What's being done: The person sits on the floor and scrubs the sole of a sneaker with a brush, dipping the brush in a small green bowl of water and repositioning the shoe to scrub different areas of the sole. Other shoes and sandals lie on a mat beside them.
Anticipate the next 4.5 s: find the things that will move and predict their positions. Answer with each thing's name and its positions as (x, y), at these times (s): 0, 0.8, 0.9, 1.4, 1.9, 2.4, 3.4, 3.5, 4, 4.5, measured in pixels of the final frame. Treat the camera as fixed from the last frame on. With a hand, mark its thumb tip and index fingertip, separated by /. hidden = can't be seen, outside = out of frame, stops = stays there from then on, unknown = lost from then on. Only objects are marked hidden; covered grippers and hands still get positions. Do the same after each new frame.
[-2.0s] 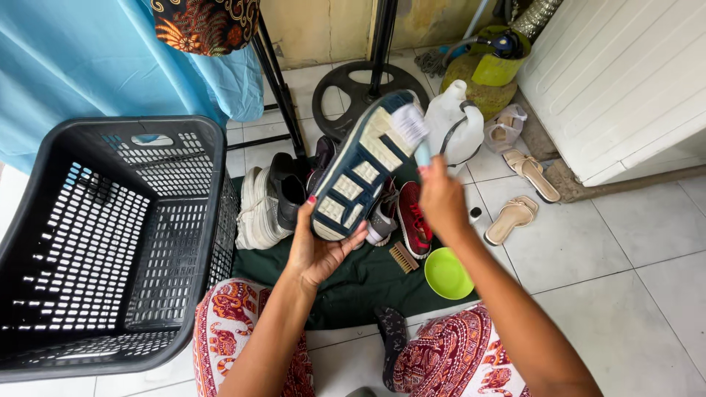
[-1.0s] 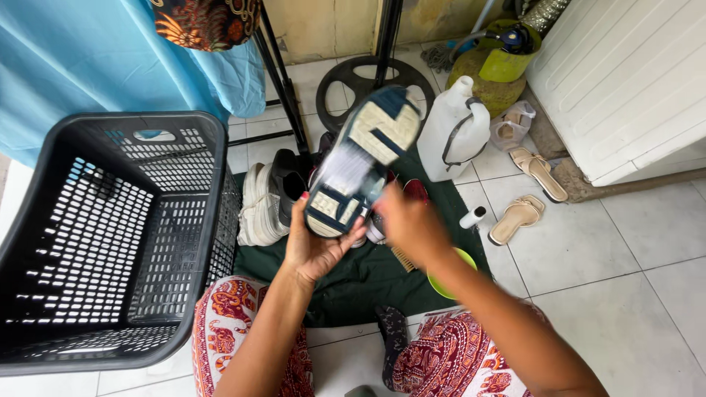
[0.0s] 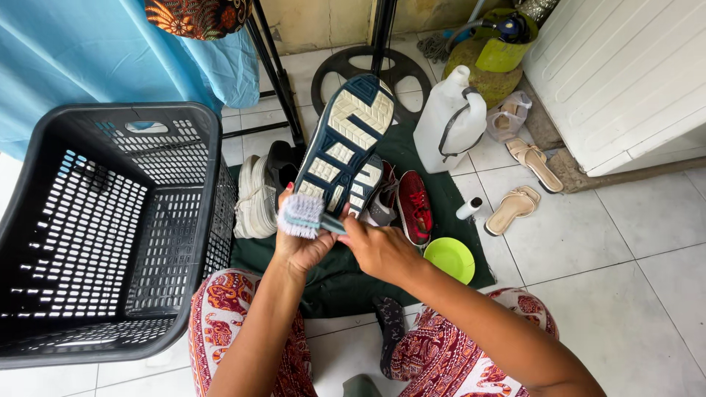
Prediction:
navy sneaker with cream-patterned sole: (343, 151) (357, 155) (348, 151) (348, 148) (345, 147) (349, 149) (372, 159) (369, 161) (356, 148) (344, 142)
light blue scrub brush with white bristles: (328, 224) (387, 162) (332, 223) (333, 227) (350, 213) (365, 192) (444, 124) (427, 138) (409, 153) (352, 217)
left hand: (287, 182)/(330, 180) (300, 186)/(341, 188) (289, 183)/(331, 184) (291, 181)/(331, 178) (288, 183)/(332, 181) (297, 184)/(339, 185) (317, 192)/(353, 199) (315, 191)/(350, 196) (302, 186)/(341, 185) (286, 181)/(330, 178)
right hand: (354, 226)/(363, 221) (392, 185)/(398, 179) (351, 235)/(359, 225) (356, 232)/(361, 222) (368, 221)/(375, 213) (378, 204)/(388, 197) (435, 140)/(439, 140) (426, 155)/(431, 153) (413, 178)/(413, 178) (366, 225)/(373, 217)

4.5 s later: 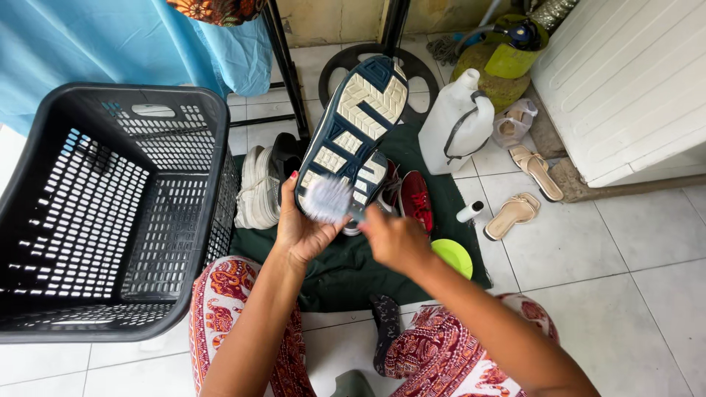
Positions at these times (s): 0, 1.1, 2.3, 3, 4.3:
navy sneaker with cream-patterned sole: (352, 137) (350, 148) (389, 164) (364, 205) (323, 177)
light blue scrub brush with white bristles: (355, 213) (377, 189) (471, 143) (412, 162) (373, 204)
left hand: (291, 172)/(335, 172) (310, 185)/(324, 180) (326, 191)/(354, 191) (369, 200)/(351, 180) (326, 184)/(310, 169)
right hand: (369, 222)/(376, 214) (387, 204)/(400, 202) (470, 136)/(457, 151) (402, 184)/(412, 172) (381, 208)/(386, 205)

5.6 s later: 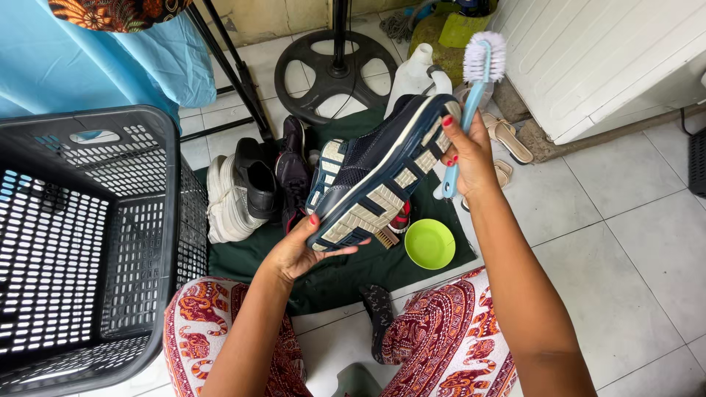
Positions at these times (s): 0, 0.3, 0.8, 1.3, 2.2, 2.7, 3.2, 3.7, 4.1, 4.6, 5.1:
navy sneaker with cream-patterned sole: (383, 173) (361, 163) (313, 154) (326, 169) (342, 177) (360, 181) (359, 179) (303, 176) (299, 177) (308, 184) (315, 198)
light blue scrub brush with white bristles: (470, 108) (438, 113) (372, 149) (379, 141) (399, 126) (432, 136) (441, 138) (342, 210) (345, 196) (343, 193) (407, 148)
left hand: (313, 215)/(348, 205) (324, 207)/(344, 198) (283, 191)/(315, 184) (296, 191)/(330, 191) (329, 223)/(343, 222) (305, 213)/(344, 214) (372, 229)/(335, 175) (333, 207)/(277, 163) (328, 209)/(274, 162) (337, 216)/(286, 167) (341, 226)/(303, 182)
right hand: (448, 117)/(451, 111) (428, 133)/(422, 123) (371, 164)/(376, 162) (378, 161)/(383, 160) (398, 139)/(398, 145) (439, 118)/(421, 140) (416, 136)/(421, 143) (357, 213)/(363, 206) (352, 208)/(359, 202) (356, 203)/(366, 198) (398, 153)/(403, 164)

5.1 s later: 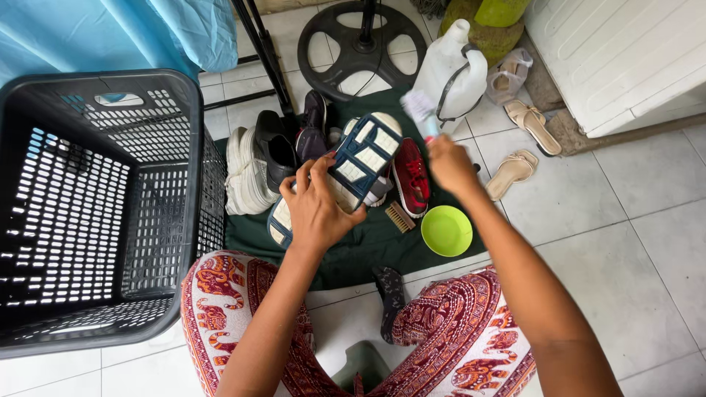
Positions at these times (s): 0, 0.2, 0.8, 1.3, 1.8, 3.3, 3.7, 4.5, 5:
navy sneaker with cream-patterned sole: (336, 176) (350, 178) (334, 131) (320, 135) (355, 153) (377, 139) (391, 149) (379, 120) (354, 110)
light blue scrub brush with white bristles: (432, 131) (437, 132) (409, 175) (365, 167) (408, 118) (479, 103) (471, 108) (496, 85) (394, 134)
left hand: (360, 207)/(325, 158) (365, 211)/(345, 159) (334, 172)/(330, 159) (300, 161)/(288, 137) (328, 175)/(320, 142) (351, 190)/(328, 142) (356, 194)/(338, 149) (308, 163)/(350, 164) (294, 161)/(325, 156)
right hand: (423, 135)/(426, 147) (426, 135)/(423, 140) (385, 183)/(391, 173) (386, 174)/(385, 170) (414, 136)/(415, 134) (466, 115)/(458, 114) (446, 124)/(449, 118) (484, 101)/(477, 95) (407, 151)/(399, 128)

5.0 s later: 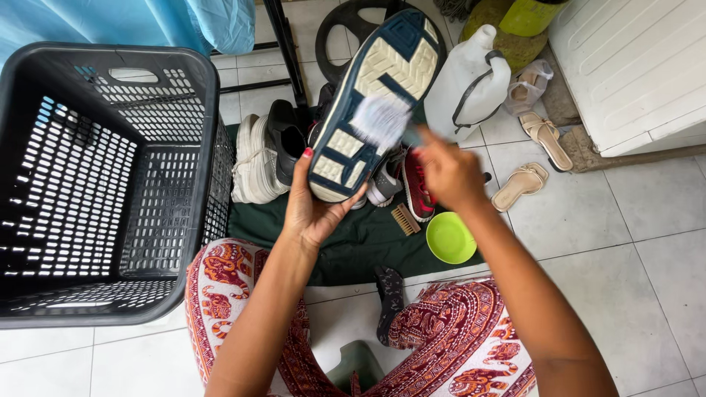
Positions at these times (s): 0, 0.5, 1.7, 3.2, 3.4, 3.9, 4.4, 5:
navy sneaker with cream-patterned sole: (372, 108) (361, 108) (367, 104) (352, 116) (383, 124) (382, 129) (376, 134) (385, 139)
light blue scrub brush with white bristles: (410, 136) (420, 140) (383, 176) (374, 168) (477, 96) (468, 97) (443, 106) (466, 102)
left hand: (306, 154)/(338, 152) (302, 150)/(336, 147) (301, 151)/(341, 146) (299, 154)/(336, 151) (319, 160)/(353, 161) (319, 160)/(355, 165) (315, 162)/(352, 167) (323, 163)/(359, 171)
right hand: (421, 155)/(416, 130) (423, 157)/(430, 156) (399, 187)/(404, 179) (391, 187)/(403, 181) (470, 116)/(469, 119) (463, 119)/(463, 124) (448, 124)/(448, 131) (463, 120)/(456, 125)

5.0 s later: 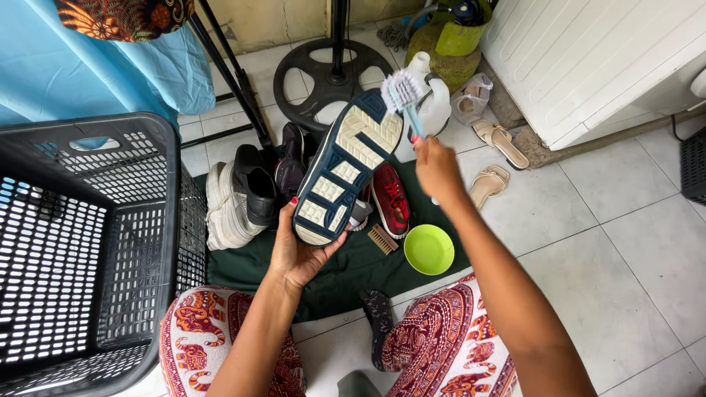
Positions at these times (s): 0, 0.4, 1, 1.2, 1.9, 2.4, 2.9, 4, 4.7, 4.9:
navy sneaker with cream-patterned sole: (346, 167) (344, 163) (352, 167) (333, 161) (324, 155) (311, 155) (311, 153) (337, 155) (346, 165) (338, 157)
light blue scrub brush with white bristles: (415, 121) (416, 118) (415, 120) (350, 193) (363, 173) (337, 224) (335, 226) (375, 160) (401, 145) (336, 220)
left hand: (291, 198)/(327, 200) (286, 197)/(322, 198) (299, 197)/(330, 199) (284, 195)/(316, 194) (277, 194)/(314, 191) (266, 194)/(304, 187) (265, 193)/(306, 187) (284, 192)/(323, 191) (297, 195)/(332, 195) (285, 195)/(323, 195)
right hand: (415, 138)/(411, 143) (412, 139)/(412, 150) (416, 132)/(412, 145) (367, 204)/(375, 212) (377, 188)/(389, 190) (355, 232)/(364, 228) (352, 234)/(363, 234) (382, 176)/(392, 181) (404, 160)/(404, 165) (355, 225)/(365, 224)

